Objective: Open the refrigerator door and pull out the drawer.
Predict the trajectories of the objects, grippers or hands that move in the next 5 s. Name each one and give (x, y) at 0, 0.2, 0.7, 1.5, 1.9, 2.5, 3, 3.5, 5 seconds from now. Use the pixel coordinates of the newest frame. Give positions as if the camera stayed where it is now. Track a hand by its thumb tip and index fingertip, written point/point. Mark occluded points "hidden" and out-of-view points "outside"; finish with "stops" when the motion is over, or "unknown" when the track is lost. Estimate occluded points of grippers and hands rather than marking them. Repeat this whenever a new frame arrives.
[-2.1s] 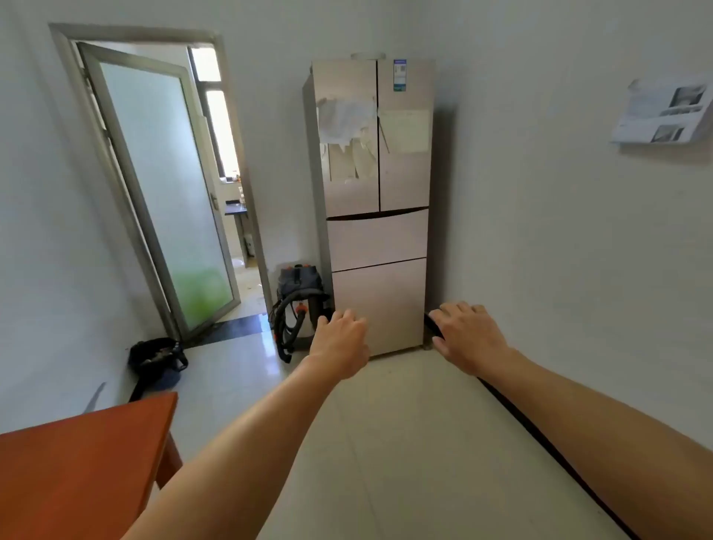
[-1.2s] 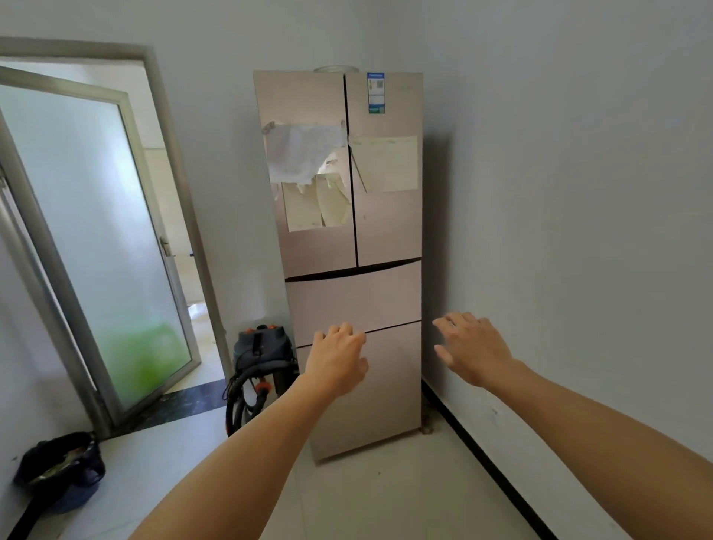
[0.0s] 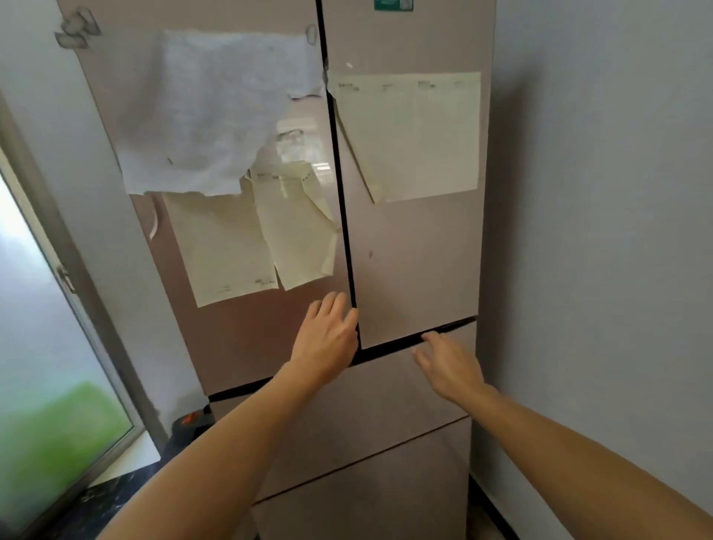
right upper refrigerator door: (410, 145) (410, 145) (405, 200) (462, 195) (505, 163) (558, 139) (546, 142) (497, 181) (497, 181)
left upper refrigerator door with torn papers: (228, 167) (228, 167) (228, 167) (228, 167) (228, 167) (228, 167) (228, 167) (228, 167) (250, 241)
left hand: (342, 339)/(343, 325) (354, 299)/(358, 277) (363, 288)/(367, 263) (415, 310)/(426, 282) (418, 236)/(412, 210) (535, 206)/(521, 182) (562, 209)/(563, 172) (369, 338)/(368, 348) (282, 392)/(302, 399)
right hand: (415, 349)/(423, 337) (410, 319)/(421, 330) (418, 316)/(402, 328) (486, 348)/(474, 360) (511, 341)/(510, 333) (545, 316)/(555, 314) (582, 306)/(579, 296) (464, 312)/(455, 299) (371, 307)/(365, 288)

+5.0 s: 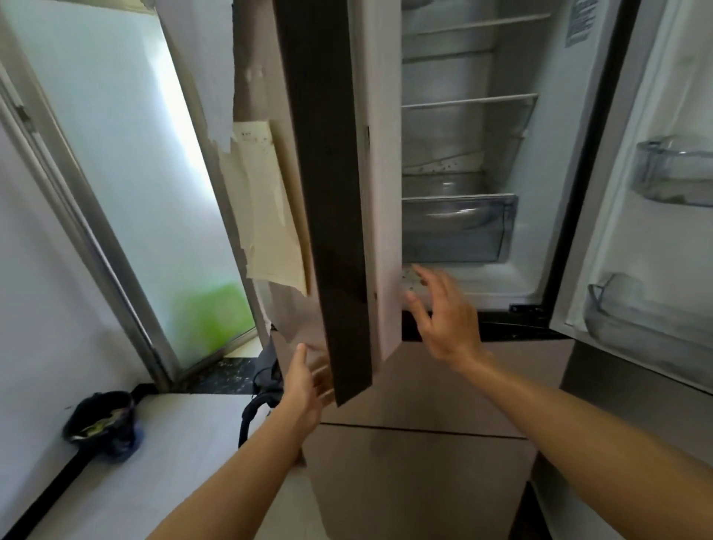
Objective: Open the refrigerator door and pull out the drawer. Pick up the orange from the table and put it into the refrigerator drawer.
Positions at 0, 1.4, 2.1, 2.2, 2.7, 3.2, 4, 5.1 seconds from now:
left upper refrigerator door with torn papers: (312, 195) (145, 165) (134, 172) stops
clear plastic refrigerator drawer: (457, 228) (457, 228) (457, 228) (457, 228) (410, 229) (411, 234) (417, 262) (288, 324)
left hand: (308, 346)/(330, 357) (104, 327)/(81, 308) (359, 259)/(350, 246) (365, 251)/(354, 240) (365, 221)/(370, 205) (359, 220)/(369, 207) (354, 257)/(363, 227) outside
right hand: (407, 291)/(413, 267) (185, 351)/(177, 320) (442, 252)/(444, 235) (449, 243)/(451, 227) (452, 217)/(446, 200) (463, 225)/(452, 210) (465, 246)/(463, 224) outside

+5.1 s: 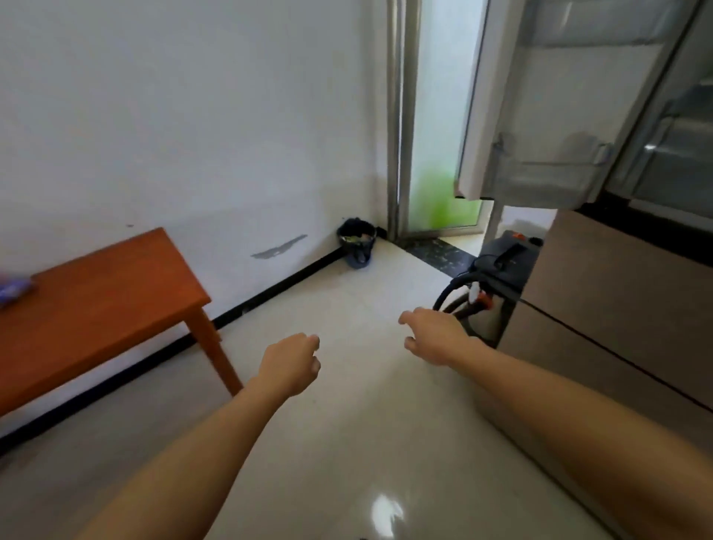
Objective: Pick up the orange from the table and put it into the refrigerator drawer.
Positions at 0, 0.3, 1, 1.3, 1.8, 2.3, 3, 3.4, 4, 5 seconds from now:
left hand: (316, 352)/(315, 345) (126, 431)/(129, 422) outside outside outside outside outside outside outside outside
right hand: (404, 333)/(400, 314) (233, 367)/(228, 344) outside outside outside outside outside outside outside outside

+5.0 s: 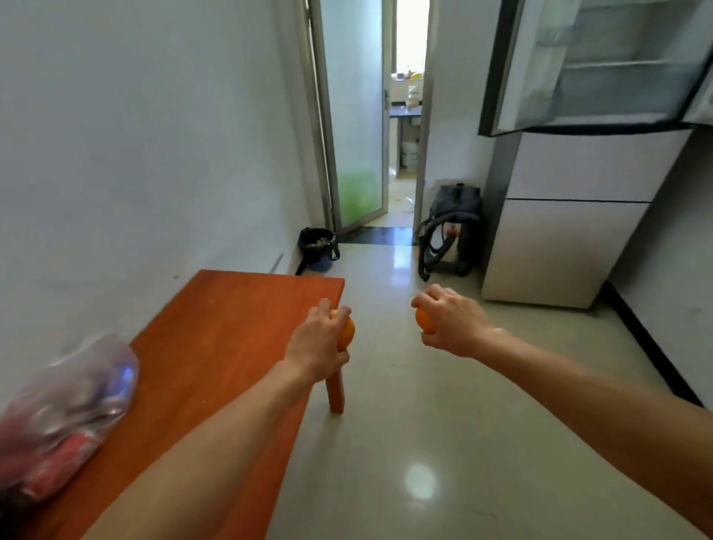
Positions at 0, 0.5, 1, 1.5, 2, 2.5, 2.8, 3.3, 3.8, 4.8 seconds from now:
orange: (342, 330) (492, 255) (574, 179) (624, 119) (620, 50) (583, 76) (573, 89) (566, 98) stops
orange: (427, 318) (567, 255) (642, 185) (686, 119) (671, 51) (618, 63) (595, 90) (583, 92) stops
left hand: (348, 352)/(349, 309) (492, 271)/(497, 242) (573, 190)/(583, 168) (625, 129)/(631, 106) (623, 60)/(622, 41) (587, 83)/(582, 75) (578, 94)/(576, 87) (572, 85)/(571, 82) (590, 63)/(588, 61) (561, 169)/(549, 169)
right hand: (423, 334)/(413, 301) (556, 266)/(557, 242) (630, 193)/(637, 178) (674, 129)/(679, 113) (660, 61)/(669, 42) (613, 75)/(612, 68) (598, 97)/(589, 93) (602, 84)/(594, 79) (617, 57)/(615, 54) (573, 146)/(561, 142)

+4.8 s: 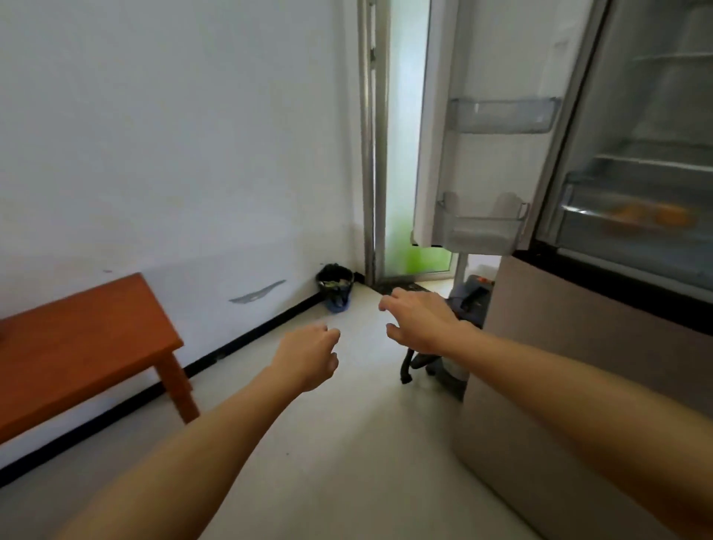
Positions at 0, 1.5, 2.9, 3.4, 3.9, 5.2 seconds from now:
left hand: (337, 350)/(331, 340) outside unknown
right hand: (384, 320)/(381, 303) outside unknown

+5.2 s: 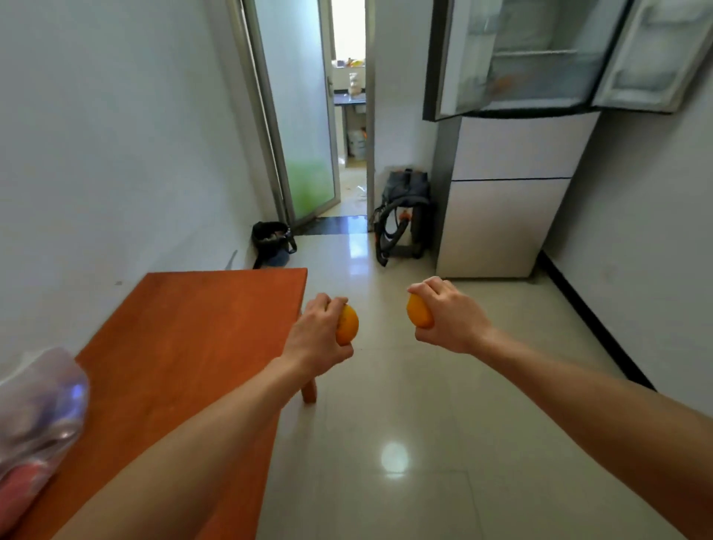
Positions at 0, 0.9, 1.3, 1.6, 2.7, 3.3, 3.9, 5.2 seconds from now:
clear plastic refrigerator drawer: (535, 82) (535, 82) (535, 82) (535, 82) (535, 82) (535, 82) (536, 81) (522, 70)
orange: (345, 324) (522, 181) (552, 136) (542, 100) (515, 71) (516, 79) (536, 68) hidden
orange: (420, 311) (577, 192) (605, 137) (588, 105) (534, 67) (533, 78) (533, 78) hidden
left hand: (352, 346)/(346, 297) (523, 195)/(526, 170) (555, 146)/(556, 124) (545, 110)/(545, 88) (519, 72)/(512, 72) (519, 77)/(512, 74) (532, 56)/(522, 67) (508, 63)/(505, 56)
right hand: (416, 334)/(409, 288) (567, 200)/(576, 177) (596, 145)/(603, 123) (580, 114)/(586, 93) (531, 73)/(527, 69) (531, 72)/(528, 70) (554, 45)/(561, 61) (541, 56)/(543, 51)

